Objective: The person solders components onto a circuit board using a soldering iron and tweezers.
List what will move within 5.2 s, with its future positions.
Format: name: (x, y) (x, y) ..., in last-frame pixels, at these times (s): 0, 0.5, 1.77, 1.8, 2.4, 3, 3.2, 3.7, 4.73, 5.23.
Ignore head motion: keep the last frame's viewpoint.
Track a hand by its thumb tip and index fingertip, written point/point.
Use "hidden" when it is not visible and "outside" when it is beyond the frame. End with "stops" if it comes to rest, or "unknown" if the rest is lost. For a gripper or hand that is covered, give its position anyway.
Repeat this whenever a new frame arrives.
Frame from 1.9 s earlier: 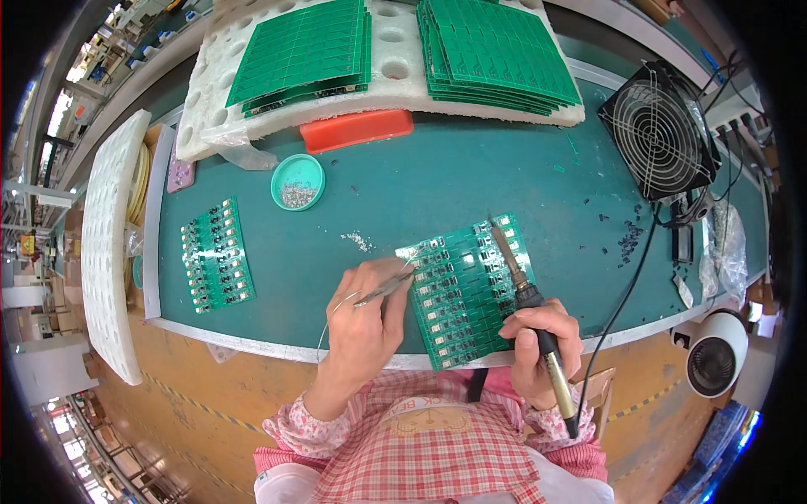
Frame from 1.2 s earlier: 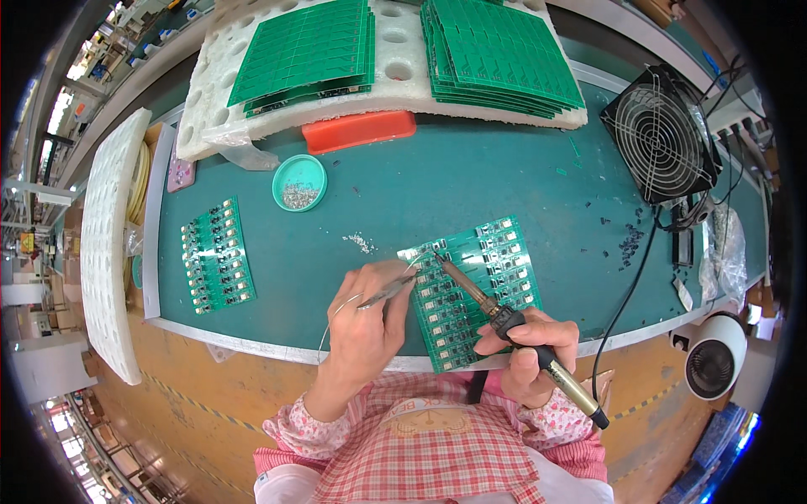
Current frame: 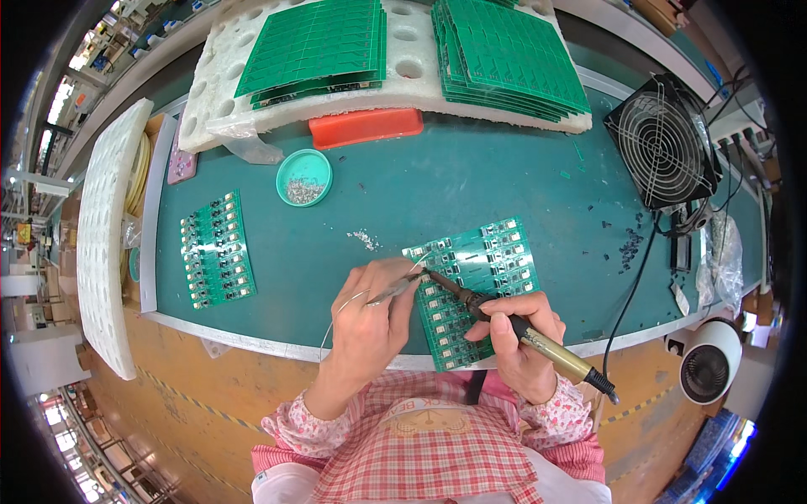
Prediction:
soldering iron with black and gold handle: (511, 324) (506, 329) (529, 332) (529, 331) (530, 331) (531, 334) (531, 334) (529, 339) (522, 346) (511, 337)
metal tweezers: (395, 287) (396, 287) (338, 266) (338, 266) (337, 265) (385, 297) (389, 297) (392, 297) stops
thin solder wire: (354, 296) (355, 296) (309, 280) (309, 279) (310, 282) (353, 305) stops
left hand: (408, 282)/(410, 271) (409, 281)/(411, 270) (356, 262)/(357, 252) (356, 261)/(357, 251) (355, 263)/(356, 253) (404, 291)/(407, 285) (406, 291)/(409, 284) stops
right hand: (489, 316)/(491, 307) (482, 322)/(484, 314) (515, 327)/(518, 320) (515, 327)/(518, 320) (517, 328)/(519, 321) (516, 330)/(518, 323) (515, 330)/(519, 323) (511, 338)/(516, 328) (500, 351)/(507, 334) (490, 330)/(491, 324)

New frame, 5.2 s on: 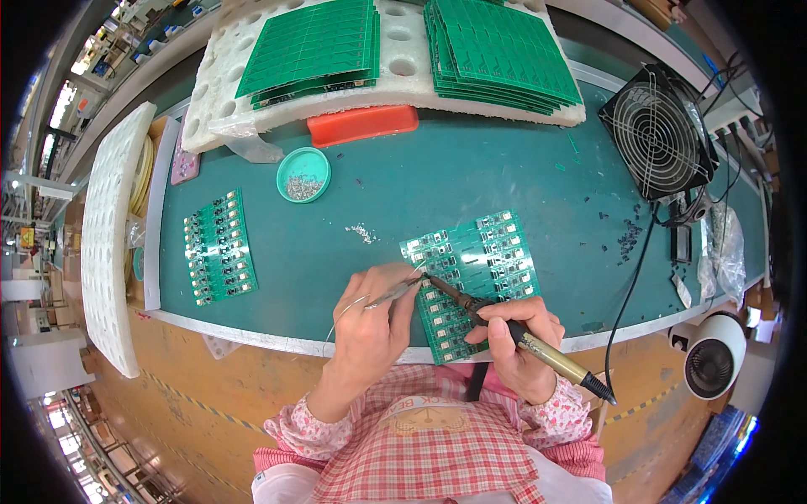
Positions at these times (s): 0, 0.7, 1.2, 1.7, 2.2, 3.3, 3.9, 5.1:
soldering iron with black and gold handle: (508, 328) (519, 336) (522, 338) (524, 339) (523, 338) (526, 336) (521, 351) (512, 340)
metal tweezers: (395, 292) (369, 285) (351, 279) (341, 255) (341, 254) (394, 308) stops
thin solder wire: (357, 300) (334, 298) (318, 296) (313, 272) (312, 271) (359, 316) stops
right hand: (487, 321)/(488, 315) (489, 331)/(497, 322) (507, 335)/(511, 326) (508, 336)/(512, 325) (507, 337)/(513, 326) (507, 335)/(513, 326) (506, 365)/(512, 344) (484, 335)/(491, 326)

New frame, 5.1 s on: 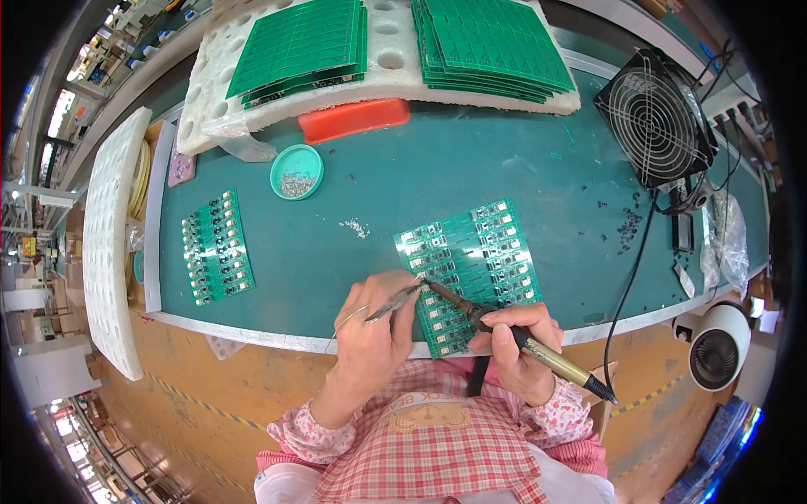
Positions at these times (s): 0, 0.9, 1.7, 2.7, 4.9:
soldering iron with black and gold handle: (511, 333) (521, 333) (484, 302) (497, 311) (499, 346)
metal tweezers: (395, 301) (397, 301) (325, 253) (327, 257) hidden
thin solder wire: (358, 311) (359, 311) (299, 272) (304, 276) hidden
left hand: (409, 293)/(410, 281) (409, 294)/(411, 282) (344, 250)/(344, 241) (346, 254)/(348, 246) unknown
right hand: (482, 329)/(489, 319) (492, 331)/(500, 318) (459, 323)/(464, 296) (470, 325)/(480, 305) (468, 349)/(482, 333)

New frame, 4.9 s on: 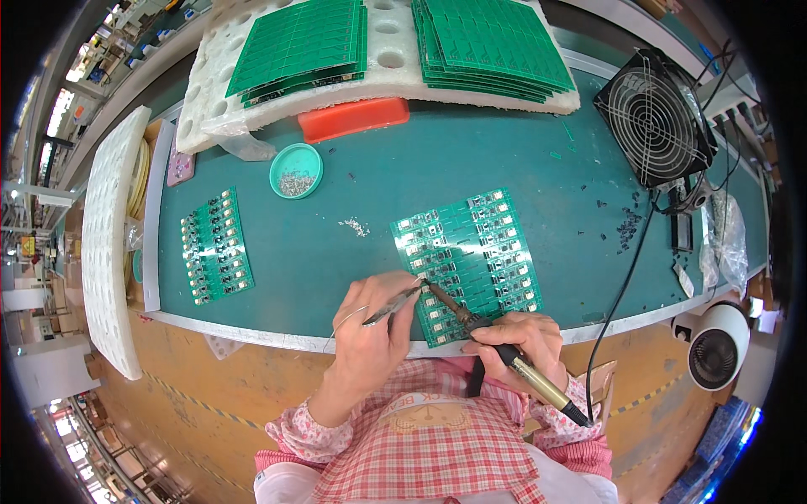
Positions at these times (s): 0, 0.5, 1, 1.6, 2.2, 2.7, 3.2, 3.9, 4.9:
soldering iron with black and gold handle: (498, 345) (515, 342) (492, 315) (522, 289) (534, 297) (535, 297) (534, 301) (533, 357) (512, 362)
metal tweezers: hidden hidden (396, 335) (362, 324) (317, 255) (315, 257) (314, 256) (383, 331) (393, 339)
thin solder wire: hidden hidden (351, 333) (328, 327) (299, 268) (297, 269) (298, 266) (357, 333) (367, 336)
right hand: (468, 348)/(482, 332) (484, 343)/(498, 329) (467, 336)/(460, 312) (483, 318)/(493, 294) (507, 312)/(512, 299) (507, 314)/(514, 299) (507, 316)/(516, 304) (523, 359)/(531, 344) (483, 356)/(497, 349)

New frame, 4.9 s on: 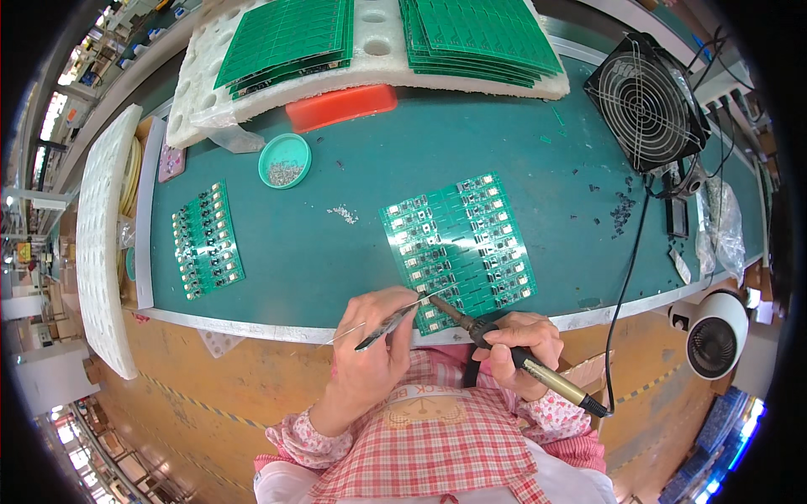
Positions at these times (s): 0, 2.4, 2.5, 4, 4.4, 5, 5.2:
soldering iron with black and gold handle: (507, 349) (528, 351) (529, 351) (543, 355) (521, 347) (512, 344) (513, 344)
right hand: (477, 344)/(491, 336) (511, 350)/(523, 336) (512, 351)/(524, 337) (551, 382)/(551, 347) (499, 340)/(509, 331) (487, 338)/(496, 329) (489, 341)/(496, 329)

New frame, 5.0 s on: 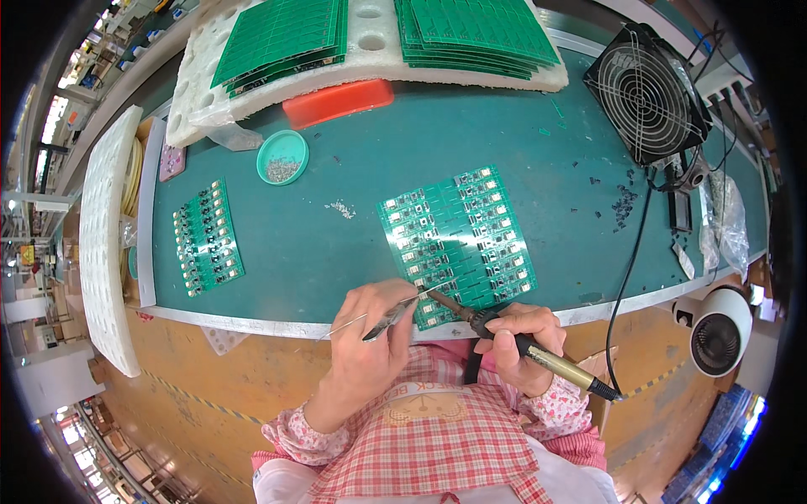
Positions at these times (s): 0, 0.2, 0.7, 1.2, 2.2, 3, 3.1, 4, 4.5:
soldering iron with black and gold handle: (512, 339) (512, 339) (515, 342) (511, 329) (499, 280) (501, 285) (501, 285) (513, 307) (520, 320)
metal tweezers: (391, 316) (395, 316) (394, 310) (388, 313) (312, 235) (328, 285) (330, 285) (355, 297) (386, 310)
thin solder wire: (359, 318) (361, 317) (359, 314) (355, 317) (286, 252) (302, 301) (302, 301) (326, 309) (353, 316)
left hand: (408, 304)/(409, 292) (408, 304)/(412, 291) (405, 302)/(411, 286) (402, 305)/(408, 289) (333, 235)/(334, 218) (356, 280)/(351, 268) (356, 279)/(351, 268) (376, 288)/(377, 277) (402, 300)/(406, 287)
right hand: (486, 333)/(495, 324) (488, 336)/(495, 324) (494, 337)/(501, 327) (486, 329)/(496, 315) (473, 300)/(481, 273) (478, 298)/(483, 278) (478, 298)/(483, 278) (486, 313)/(500, 298) (497, 329)/(513, 312)

